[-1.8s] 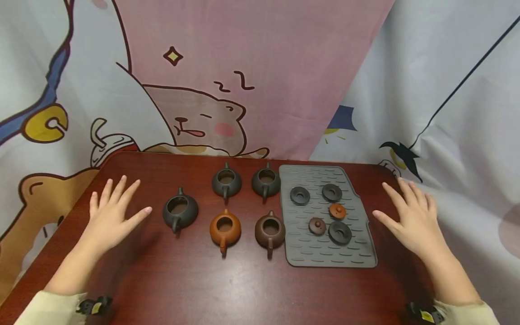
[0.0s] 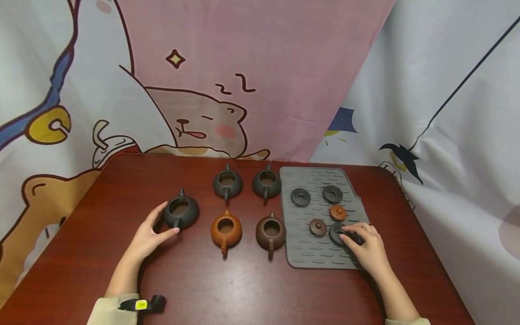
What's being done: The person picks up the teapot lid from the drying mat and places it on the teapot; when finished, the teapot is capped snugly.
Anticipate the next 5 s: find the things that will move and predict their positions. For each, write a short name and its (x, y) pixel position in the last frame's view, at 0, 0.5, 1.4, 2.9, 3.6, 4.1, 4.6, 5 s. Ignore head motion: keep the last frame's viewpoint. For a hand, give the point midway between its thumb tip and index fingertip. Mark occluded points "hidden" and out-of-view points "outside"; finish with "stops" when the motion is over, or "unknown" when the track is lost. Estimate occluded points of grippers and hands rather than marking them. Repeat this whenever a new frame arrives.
dark gray teapot lid: (340, 234) (339, 233) (327, 222) (236, 204) (200, 200) (186, 199) (179, 200) (177, 205)
right hand: (348, 234) (348, 233) (337, 223) (243, 203) (206, 198) (190, 196) (183, 197) (182, 201)

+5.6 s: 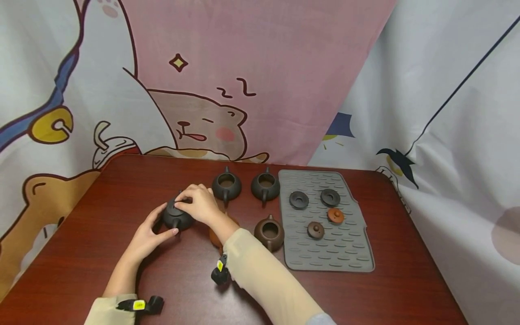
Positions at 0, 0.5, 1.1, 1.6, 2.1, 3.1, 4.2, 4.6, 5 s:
left hand: (176, 217) (177, 217) (176, 217) (177, 218) (177, 215) (209, 219) (229, 236) unknown
right hand: (179, 203) (179, 205) (186, 197) (202, 193) (228, 194) (303, 198) (350, 208) (347, 213) (345, 214)

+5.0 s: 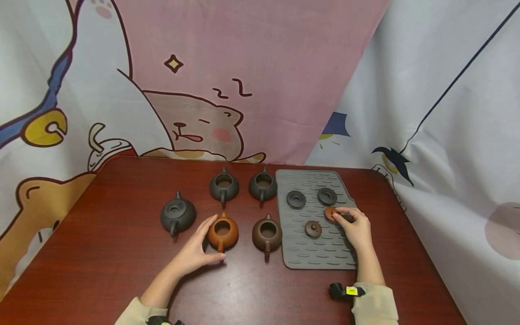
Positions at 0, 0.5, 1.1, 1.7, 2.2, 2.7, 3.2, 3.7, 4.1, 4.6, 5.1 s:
orange teapot lid: (332, 214) (331, 213) (325, 206) (306, 207) (282, 215) (254, 220) (230, 226) (221, 228) stops
right hand: (342, 212) (340, 210) (333, 205) (314, 206) (290, 214) (261, 220) (237, 225) (228, 227) stops

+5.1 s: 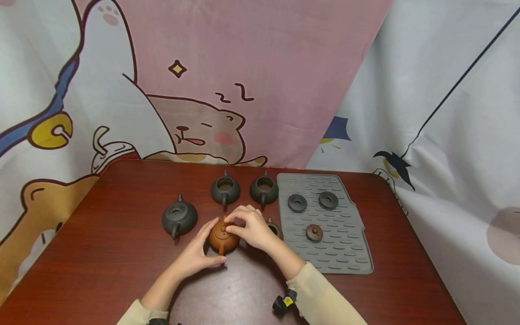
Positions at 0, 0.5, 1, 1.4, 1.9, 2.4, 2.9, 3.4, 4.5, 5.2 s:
brown teapot lid: (314, 233) (314, 233) (314, 233) (314, 233) (314, 233) (314, 233) (315, 232) (314, 231) (294, 227) (275, 231)
left hand: (228, 239) (228, 237) (233, 233) (250, 234) (273, 239) stops
right hand: (230, 226) (251, 218) (284, 218) (308, 220) (321, 227) (322, 230) (320, 231) (320, 231) (300, 228) (280, 231)

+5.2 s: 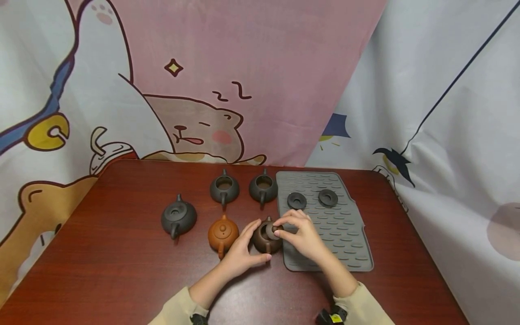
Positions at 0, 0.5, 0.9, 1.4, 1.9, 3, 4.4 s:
right hand: (279, 230) (274, 230) (273, 230) (273, 229) (288, 217) (305, 199) (303, 199)

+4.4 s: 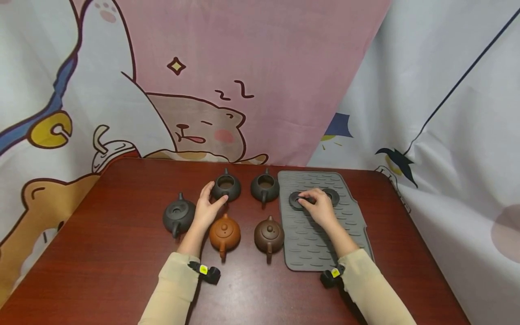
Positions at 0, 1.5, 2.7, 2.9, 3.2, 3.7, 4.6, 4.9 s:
dark gray teapot lid: (298, 200) (255, 181) (226, 179) stops
right hand: (304, 198) (262, 178) (232, 174) (231, 175) (230, 177) (231, 179) (242, 167) (257, 171)

